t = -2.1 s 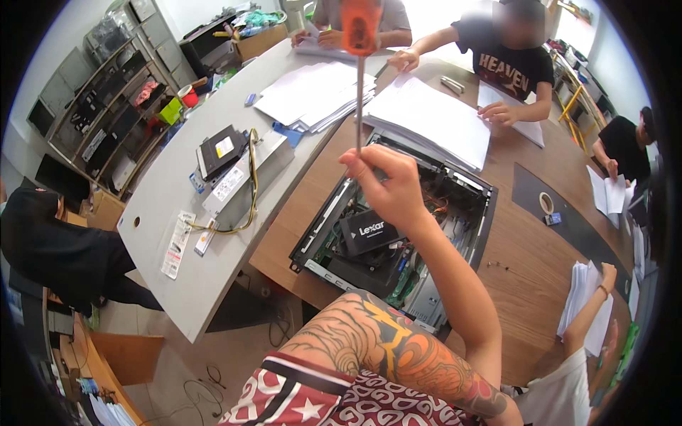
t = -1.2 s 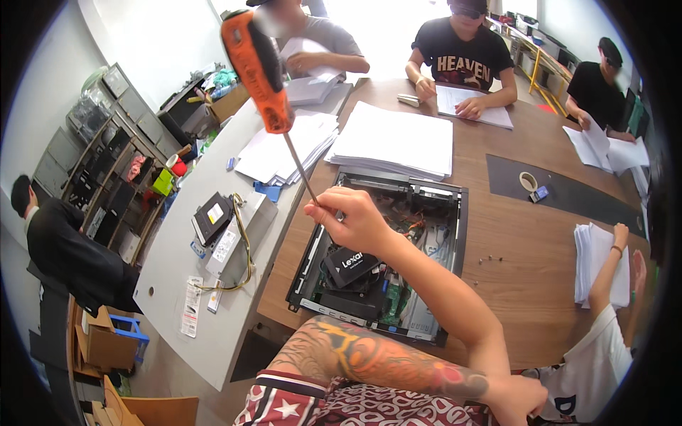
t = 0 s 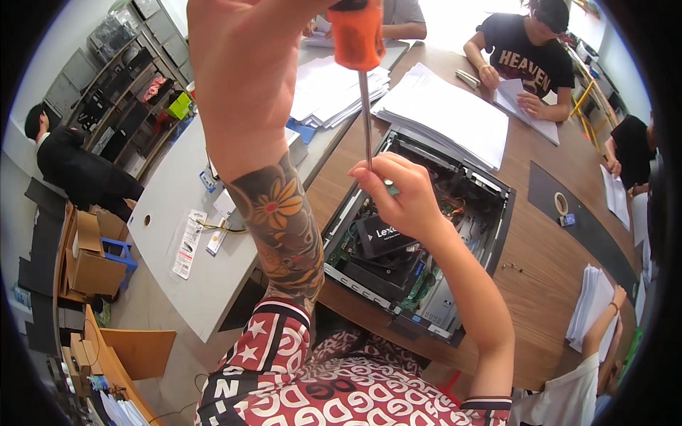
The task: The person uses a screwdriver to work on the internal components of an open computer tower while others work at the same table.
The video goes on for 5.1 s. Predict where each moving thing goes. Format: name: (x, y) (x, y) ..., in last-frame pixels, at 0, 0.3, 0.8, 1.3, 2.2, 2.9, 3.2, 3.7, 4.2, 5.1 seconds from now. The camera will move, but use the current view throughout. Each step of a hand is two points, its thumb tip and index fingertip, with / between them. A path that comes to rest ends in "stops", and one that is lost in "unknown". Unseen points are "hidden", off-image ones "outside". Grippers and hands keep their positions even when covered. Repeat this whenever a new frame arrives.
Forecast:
orange and black screwdriver: (360, 62) (380, 60) (399, 58) (402, 57) (362, 50) (351, 54) (337, 68) (390, 42) (403, 42) (355, 54)
left hand: outside outside outside outside outside outside outside outside (362, 82)/(391, 62) (340, 80)/(400, 92)
right hand: (362, 174)/(360, 173) (368, 172)/(368, 171) (364, 178)/(370, 164) (372, 171)/(368, 162) (372, 176)/(361, 168) (365, 176)/(357, 167) (361, 180)/(362, 171) (368, 172)/(380, 171) (374, 168)/(365, 167) (388, 127)/(363, 111)

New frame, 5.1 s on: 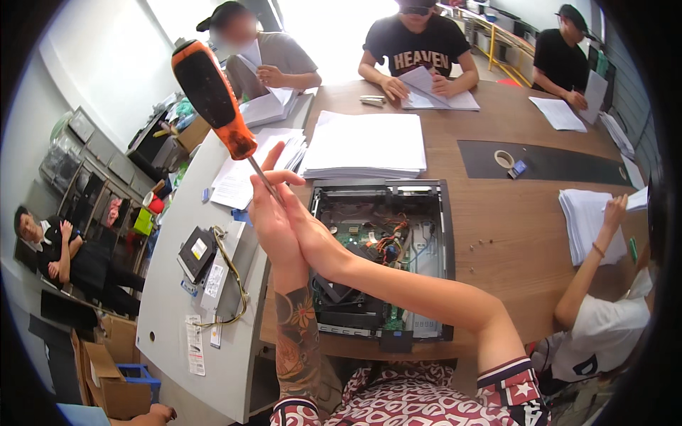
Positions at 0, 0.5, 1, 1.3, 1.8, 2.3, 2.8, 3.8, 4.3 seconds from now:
orange and black screwdriver: (244, 150) (258, 124) (264, 133) (283, 135) (274, 118) (302, 98) (305, 93) (300, 105) (302, 104)
left hand: (237, 181)/(290, 163) (272, 208)/(283, 172) (301, 220)/(289, 199) (308, 217)/(298, 211) (310, 225)/(303, 210) (319, 227)/(319, 218) (323, 229)/(311, 218) (313, 253)/(302, 263) outside
right hand: (292, 197)/(277, 187) (289, 167)/(274, 166) (288, 163)/(274, 156) (300, 195)/(293, 183) (299, 205)/(294, 196) (300, 205)/(298, 196) (303, 200)/(301, 192) (297, 208)/(298, 204) (301, 208)/(306, 204)

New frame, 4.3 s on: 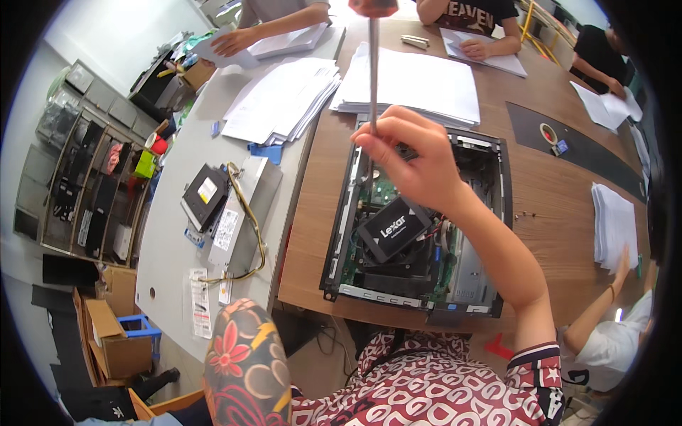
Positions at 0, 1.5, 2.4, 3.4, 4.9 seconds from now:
orange and black screwdriver: (374, 13) (404, 16) (399, 12) outside (475, 27)
left hand: outside (326, 147)/(333, 135) (376, 176)/(397, 131) (392, 179)/(397, 154) (400, 175)/(406, 166)
right hand: (358, 144)/(363, 139) (364, 144)/(362, 140) (365, 141)/(359, 130) (396, 112)/(379, 112) (461, 94)/(453, 96)

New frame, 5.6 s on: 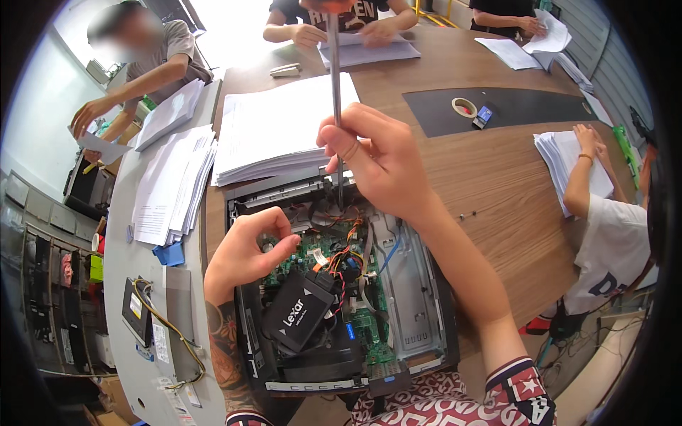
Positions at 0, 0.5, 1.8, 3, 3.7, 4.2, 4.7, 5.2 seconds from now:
orange and black screwdriver: (331, 11) (296, 23) (290, 70) (312, 63) (318, 114) (297, 87) (301, 108) (275, 110)
left hand: (297, 238)/(282, 243) (297, 238)/(267, 244) (284, 27)/(274, 11) outside (355, 61)/outside unknown
right hand: (320, 136)/(320, 140) (313, 147)/(312, 153) (314, 165)/(302, 173) (309, 168)/(309, 179) (300, 206)/(323, 206) (313, 187)/(295, 189) (304, 194)/(301, 194) (302, 201)/(305, 187)

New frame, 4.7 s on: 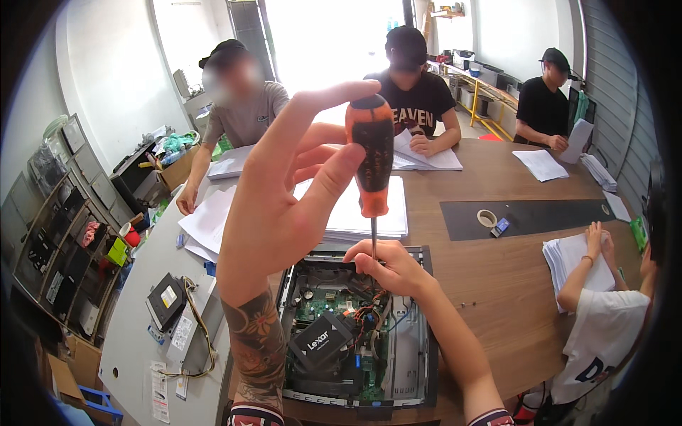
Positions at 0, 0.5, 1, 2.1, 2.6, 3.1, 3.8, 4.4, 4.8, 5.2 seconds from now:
orange and black screwdriver: (374, 209) (362, 206) (376, 196) (360, 194) (364, 176) (365, 180) (373, 175) (368, 183) (361, 173) (364, 172)
left hand: (370, 148)/(355, 85) (355, 151)/(337, 90) (368, 139)/(348, 83) (374, 162)/(331, 81) (360, 152)/(321, 82) (380, 154)/(330, 88) (383, 193)/(377, 153) (374, 203)/(370, 141) (379, 202)/(383, 149) (384, 208)/(380, 143)
right hand: (355, 259)/(351, 260) (353, 262)/(355, 256) (358, 256)/(363, 253) (359, 256)/(356, 249) (366, 246)/(352, 238) (366, 247)/(353, 241) (365, 244)/(366, 238) stops

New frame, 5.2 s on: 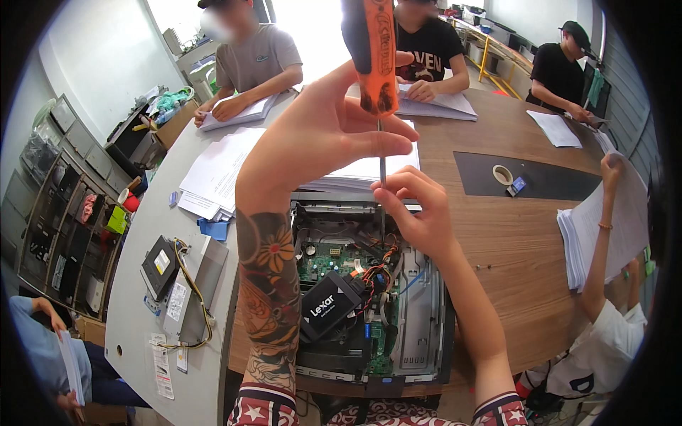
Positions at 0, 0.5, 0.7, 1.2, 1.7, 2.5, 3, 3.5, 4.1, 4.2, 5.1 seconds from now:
orange and black screwdriver: (379, 106) (393, 99) (395, 102) (377, 103) (392, 110) (404, 98) (401, 96) (390, 98) (388, 100) (388, 99) (296, 101)
left hand: (407, 150)/(401, 71) (403, 137)/(396, 57) (405, 139)/(399, 64) (409, 146)/(407, 74) (409, 135)/(404, 108) (405, 139)/(412, 112) (412, 151)/(414, 122) (411, 158)/(412, 137) (405, 166)/(412, 139) (402, 166)/(412, 144) (364, 193)/(363, 190)
right hand: (378, 191)/(376, 186) (380, 188)/(375, 184) (381, 188)/(377, 182) (379, 191)/(378, 187) (373, 195)/(388, 192) (384, 188)/(376, 178) (384, 184)/(381, 177) (378, 190)/(377, 181) (376, 193)/(379, 189) (375, 193)/(378, 187) (347, 203)/(342, 210)

